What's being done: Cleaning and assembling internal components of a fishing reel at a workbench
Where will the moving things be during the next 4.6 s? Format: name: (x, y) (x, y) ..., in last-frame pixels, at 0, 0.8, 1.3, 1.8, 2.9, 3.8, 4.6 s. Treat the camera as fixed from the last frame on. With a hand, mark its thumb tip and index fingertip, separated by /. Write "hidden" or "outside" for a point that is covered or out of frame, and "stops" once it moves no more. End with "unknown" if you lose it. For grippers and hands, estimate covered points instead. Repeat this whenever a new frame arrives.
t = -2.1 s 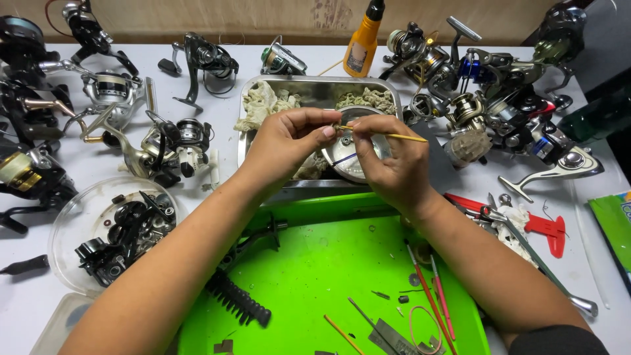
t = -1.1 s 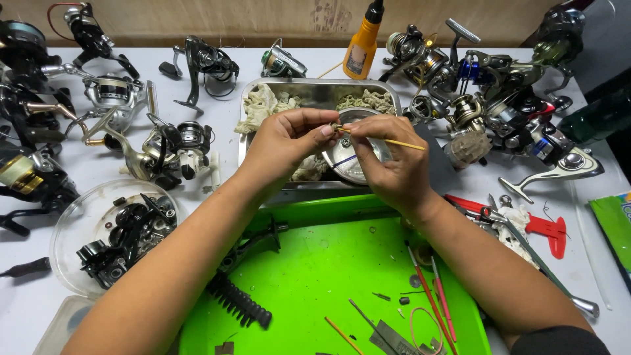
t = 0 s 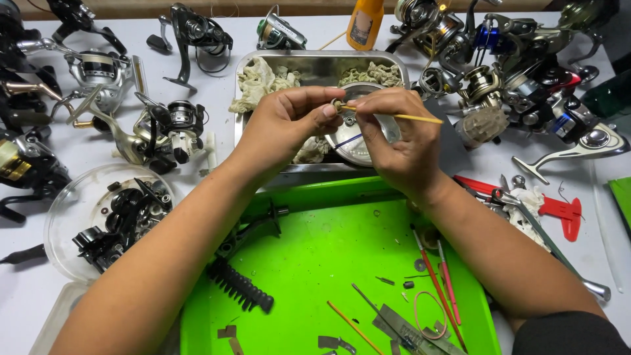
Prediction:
small brass pinion gear: (337, 106) (338, 106) (342, 112) (344, 114) (347, 113) (345, 116) (340, 108)
thin yellow wooden stick: (393, 115) (400, 114) (401, 121) (390, 139) (397, 126) (389, 136) (403, 128)
left hand: (335, 108)/(341, 91) (335, 108)/(340, 93) (342, 117)/(341, 105) (345, 118)/(347, 103) (344, 117)/(342, 109) (343, 119)/(342, 111) (335, 106)/(342, 95)
right hand: (357, 109)/(359, 114) (362, 109)/(365, 113) (361, 114)/(365, 118) (351, 115)/(350, 121) (356, 110)/(362, 119) (348, 117)/(352, 127) (362, 114)/(372, 120)

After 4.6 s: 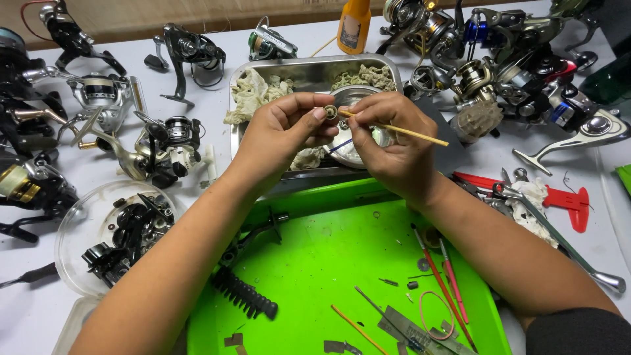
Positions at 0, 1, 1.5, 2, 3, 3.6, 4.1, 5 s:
thin yellow wooden stick: (392, 128) (379, 138) (383, 139) (380, 139) (384, 138) stops
left hand: (325, 111)/(332, 99) (329, 113)/(333, 104) (328, 117)/(333, 107) (326, 112)/(332, 103) (328, 114)/(330, 100) (334, 123)/(335, 101) (335, 126)/(336, 105) (327, 113)/(330, 96)
right hand: (351, 117)/(361, 122) (342, 118)/(345, 129) (345, 119)/(348, 131) (344, 118)/(349, 129) (346, 119)/(354, 130) (346, 118)/(352, 129) (349, 121)/(352, 132) (346, 118)/(351, 127)

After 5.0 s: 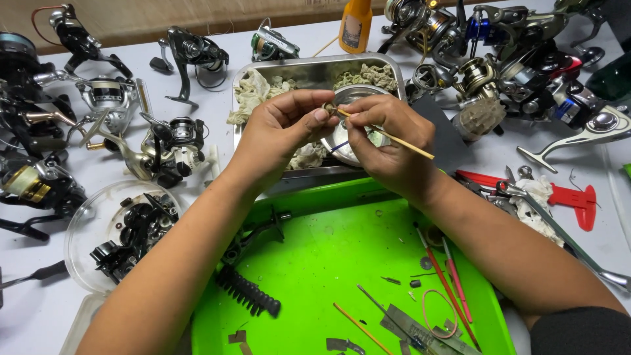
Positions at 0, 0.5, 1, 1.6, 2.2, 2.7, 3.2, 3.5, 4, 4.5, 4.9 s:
small brass pinion gear: (328, 108) (332, 112) (332, 110) (332, 109) (332, 111) (332, 112) (330, 109) (331, 112) (332, 116) (335, 121) (333, 115)
thin yellow wooden stick: (385, 134) (381, 136) (378, 142) (382, 135) (383, 133) (383, 127) (393, 120) (386, 122) (388, 107) (390, 111) (398, 112)
left hand: (328, 112)/(331, 95) (329, 115)/(331, 100) (329, 113)/(329, 101) (327, 112)/(330, 98) (327, 113)/(332, 99) (327, 114)/(333, 99) (327, 110)/(331, 96) (329, 114)/(332, 97) (327, 116)/(334, 101) stops
right hand: (347, 117)/(351, 125) (341, 118)/(348, 126) (344, 117)/(347, 129) (345, 118)/(351, 125) (344, 117)/(348, 124) (340, 117)/(347, 125) (350, 112)/(360, 116) (346, 113)/(357, 117) (351, 111)/(365, 104) (349, 117)/(364, 116) (355, 117)/(371, 119)

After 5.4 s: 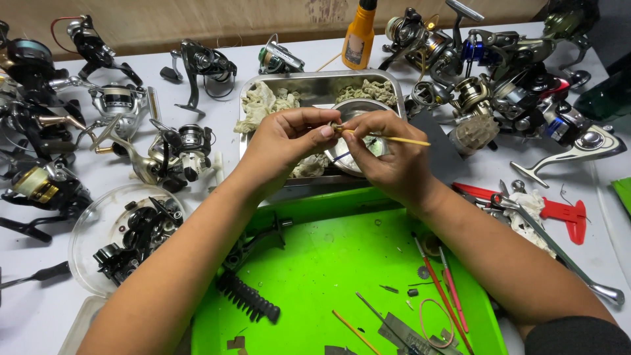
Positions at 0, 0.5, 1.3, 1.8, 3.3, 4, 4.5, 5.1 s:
small brass pinion gear: (336, 128) (334, 122) (334, 127) (333, 123) (235, 124) (248, 150) (245, 140) (235, 135)
crumpled stained white rag: (264, 103) (264, 103) (264, 103) (264, 103) (271, 124) (275, 156) (279, 158) (287, 140)
left hand: (334, 129)/(337, 114) (333, 125)/(336, 111) (332, 128)/(334, 112) (330, 123)/(334, 110) (231, 127)/(238, 108) (251, 156)/(259, 132) (238, 146)/(250, 126) (231, 144)/(240, 121)
right hand: (343, 132)/(356, 137) (346, 128)/(357, 142) (345, 133)/(355, 145) (348, 131)/(362, 138) (282, 128)/(285, 129) (272, 132)/(271, 124) (263, 129)/(260, 107) (282, 95)/(274, 85)

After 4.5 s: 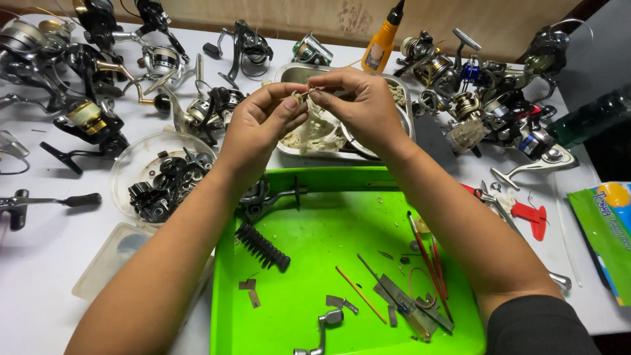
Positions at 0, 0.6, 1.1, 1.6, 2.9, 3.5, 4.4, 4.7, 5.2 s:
small brass pinion gear: (299, 98) (290, 93) (290, 95) (299, 104) (302, 109) (305, 111) (311, 113) (311, 114) (315, 117)
crumpled stained white rag: (318, 120) (330, 104) (328, 105) (342, 136) (338, 128) (334, 126) (330, 132) stops
left hand: (294, 100)/(303, 88) (287, 98)/(294, 83) (286, 101)/(292, 83) (294, 109)/(299, 92) (298, 112)/(310, 101) (301, 114)/(310, 103) (308, 116)/(313, 102) (308, 119)/(313, 102) (311, 121)/(314, 103)
right hand: (310, 95)/(310, 76) (334, 67)/(328, 59) (334, 72)/(324, 64) (334, 89)/(325, 88) (330, 104)/(328, 110) (322, 116)/(320, 101) (325, 117)/(322, 108) (323, 116)/(319, 111) (325, 111)/(319, 108)

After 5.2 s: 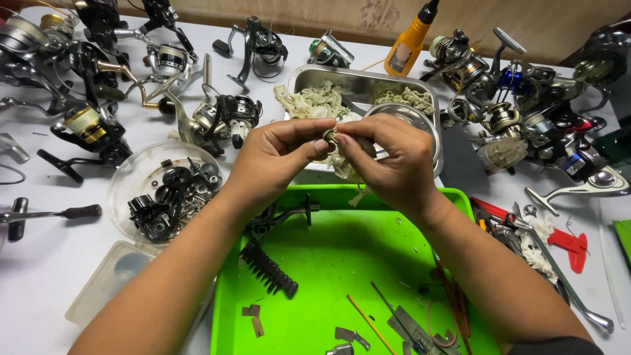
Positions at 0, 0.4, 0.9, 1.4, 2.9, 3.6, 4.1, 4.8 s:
small brass pinion gear: (330, 136) (329, 133) (331, 136) (334, 137) (327, 140) (314, 117) stops
crumpled stained white rag: (346, 163) (339, 160) (343, 164) (345, 166) (341, 175) (336, 174) (326, 137) (334, 138)
left hand: (325, 142)/(330, 120) (323, 140)/(328, 117) (326, 140)/(331, 118) (330, 141)/(336, 118) (320, 137)/(330, 128) (309, 123)/(314, 106) (308, 123)/(311, 105) (304, 120)/(312, 105)
right hand: (341, 133)/(335, 130) (338, 135)/(334, 136) (341, 135)/(336, 126) (342, 133)/(336, 128) (335, 142)/(332, 140) (331, 147)/(331, 141) (343, 122)/(345, 106) (346, 118)/(349, 111)

